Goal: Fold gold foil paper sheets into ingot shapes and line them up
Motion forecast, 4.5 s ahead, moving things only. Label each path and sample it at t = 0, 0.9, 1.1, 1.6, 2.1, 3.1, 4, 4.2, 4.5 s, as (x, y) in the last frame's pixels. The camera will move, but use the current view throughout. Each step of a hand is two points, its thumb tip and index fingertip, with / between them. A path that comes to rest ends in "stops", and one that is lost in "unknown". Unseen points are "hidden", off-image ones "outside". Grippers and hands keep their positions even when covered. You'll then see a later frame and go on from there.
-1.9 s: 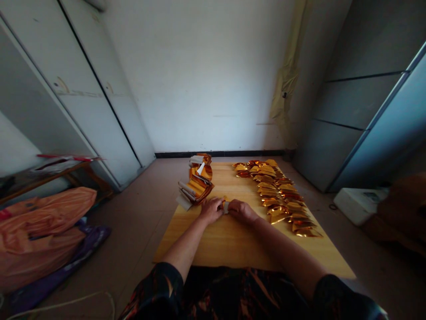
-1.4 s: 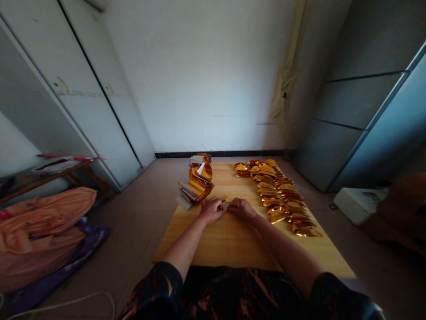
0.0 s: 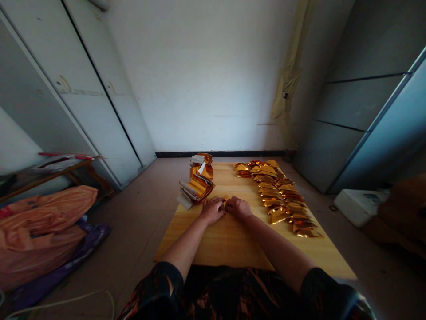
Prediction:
right hand: (226, 207)/(226, 206) (229, 205)/(229, 204) (230, 208)/(229, 205) (230, 208)/(227, 210) (235, 210)/(236, 209) (233, 210)/(236, 207) (238, 207)/(236, 209) (240, 206)/(237, 207) (239, 204)/(239, 205)

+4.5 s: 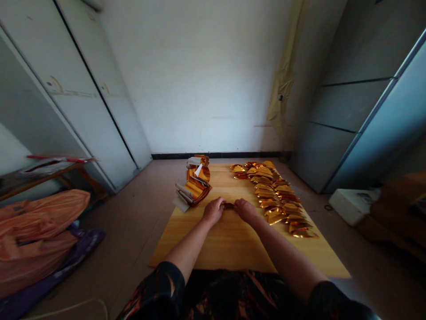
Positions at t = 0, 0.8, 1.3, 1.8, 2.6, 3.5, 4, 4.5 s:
right hand: (236, 205)/(235, 207) (237, 203)/(237, 205) (235, 204)/(237, 204) (236, 203)/(234, 205) (230, 207)/(231, 205) (232, 205)/(231, 205) (234, 204)/(231, 203) (222, 204)/(232, 198)

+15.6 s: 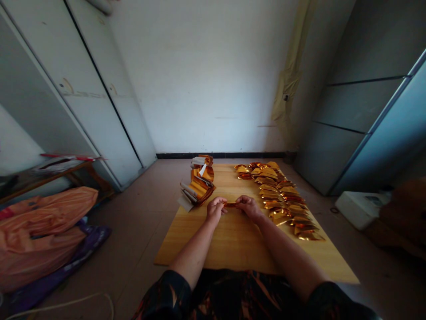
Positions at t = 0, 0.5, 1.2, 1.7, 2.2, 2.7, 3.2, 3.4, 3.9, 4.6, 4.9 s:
gold foil paper ingot: (230, 204) (230, 202) (232, 201) (232, 198) (239, 185) (245, 182) stops
left hand: (223, 204)/(226, 201) (224, 205)/(225, 198) (225, 205)/(225, 202) (225, 201)/(222, 199) (232, 188)/(230, 186) (238, 186)/(238, 183) (240, 184)/(240, 182) (240, 184)/(239, 181) (242, 184)/(239, 182) stops
right hand: (236, 205)/(238, 203) (239, 204)/(238, 203) (242, 204)/(239, 197) (242, 205)/(240, 193) (246, 213)/(243, 206) (247, 216)/(243, 212) stops

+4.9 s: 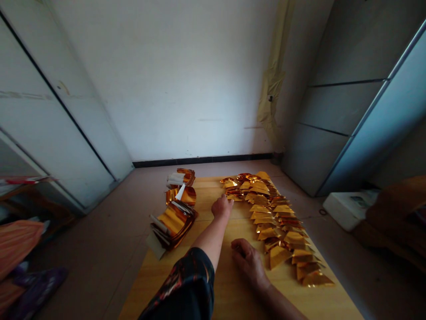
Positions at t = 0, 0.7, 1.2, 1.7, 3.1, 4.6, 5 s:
gold foil paper ingot: (236, 198) (236, 199) (236, 199) (235, 199) hidden (224, 208) (222, 206)
left hand: (232, 201)/(226, 200) (232, 205)/(225, 198) (232, 205)/(225, 200) (229, 208)/(225, 204) (207, 211)/(204, 211) (214, 216)/(218, 215) (212, 212)/(216, 206)

